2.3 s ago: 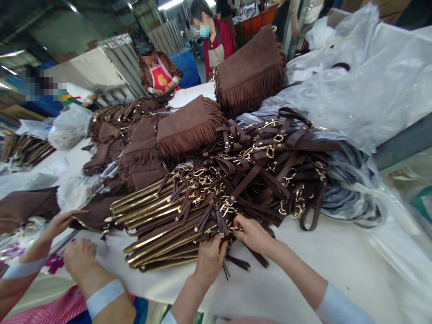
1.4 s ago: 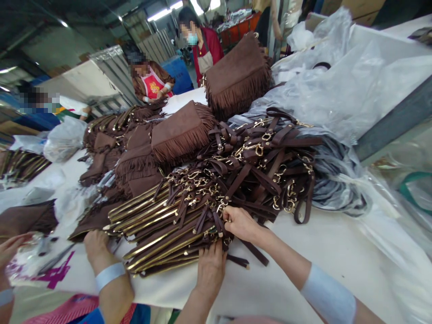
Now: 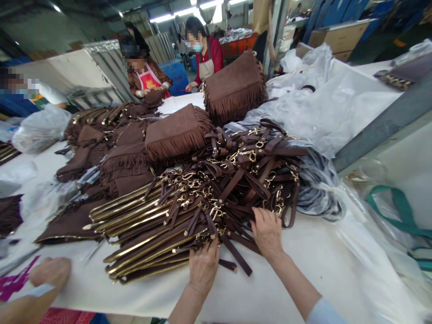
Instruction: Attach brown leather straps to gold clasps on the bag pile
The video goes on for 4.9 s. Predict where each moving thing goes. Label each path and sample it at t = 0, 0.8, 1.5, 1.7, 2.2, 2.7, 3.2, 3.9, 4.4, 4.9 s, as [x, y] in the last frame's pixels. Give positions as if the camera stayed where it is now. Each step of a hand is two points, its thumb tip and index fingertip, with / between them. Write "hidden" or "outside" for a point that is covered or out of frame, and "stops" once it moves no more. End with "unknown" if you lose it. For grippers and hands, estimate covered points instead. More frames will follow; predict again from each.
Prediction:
brown leather wrist strap with gold clasp: hidden hidden [320, 268] [325, 271] [308, 291] [274, 277] [264, 278] [258, 272] [261, 267] [255, 265]
right hand: [255, 219]/[253, 212] [259, 193]/[261, 184] [280, 228]/[279, 219] [280, 232]/[282, 223] [284, 236]/[281, 238] [235, 255]/[239, 263] [232, 259]/[227, 262] [228, 253]/[220, 251] [231, 246]/[226, 249] [227, 247]/[220, 247]

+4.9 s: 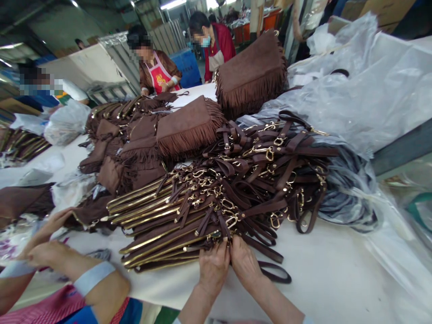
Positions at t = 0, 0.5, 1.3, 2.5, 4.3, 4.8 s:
brown leather wrist strap with gold clasp: [267, 269] [266, 276] [275, 282] [252, 266] hidden hidden
right hand: [237, 247]/[230, 247] [236, 251]/[229, 249] [240, 255]/[233, 252] [232, 239]/[229, 231] unknown

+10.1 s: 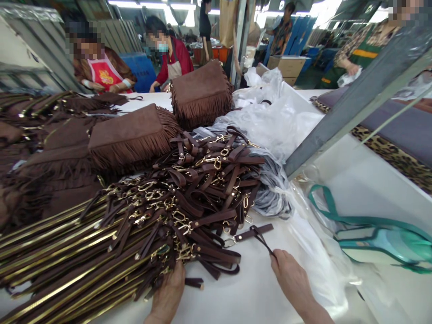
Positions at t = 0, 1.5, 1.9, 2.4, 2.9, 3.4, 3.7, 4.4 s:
brown leather wrist strap with gold clasp: [257, 232] [293, 244] [277, 246] [273, 299] [234, 298] [222, 292] [220, 297] [214, 290]
right hand: [273, 256]/[273, 261] [284, 239]/[278, 241] [273, 271]/[260, 259] [240, 279]/[239, 291] [197, 274]/[194, 276] [195, 272]/[191, 272] [187, 285]/[187, 286] [185, 276]/[183, 279]

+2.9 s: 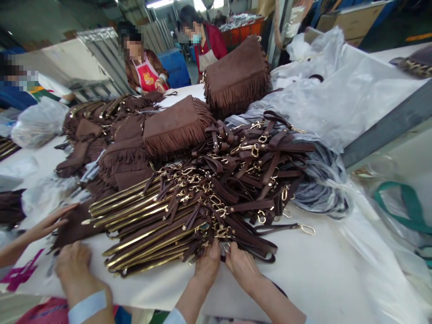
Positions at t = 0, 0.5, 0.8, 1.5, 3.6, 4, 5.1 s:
brown leather wrist strap with gold clasp: [271, 284] [258, 274] [255, 276] [248, 268] hidden [257, 262] [254, 256]
right hand: [232, 253]/[230, 255] [231, 252]/[226, 251] [224, 260]/[224, 261] [222, 253]/[220, 255] unknown

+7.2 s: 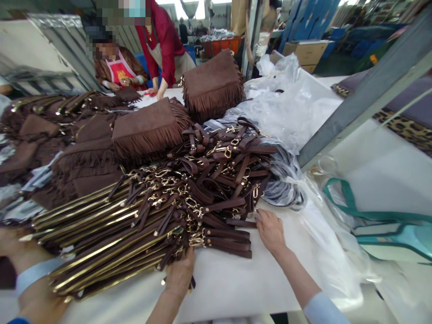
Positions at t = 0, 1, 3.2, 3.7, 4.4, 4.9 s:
brown leather wrist strap with gold clasp: [243, 223] [296, 277] [226, 254] [230, 263] [227, 254] [231, 264]
right hand: [260, 220]/[256, 213] [281, 231]/[285, 232] [200, 244]/[198, 244] [200, 248]/[198, 246] stops

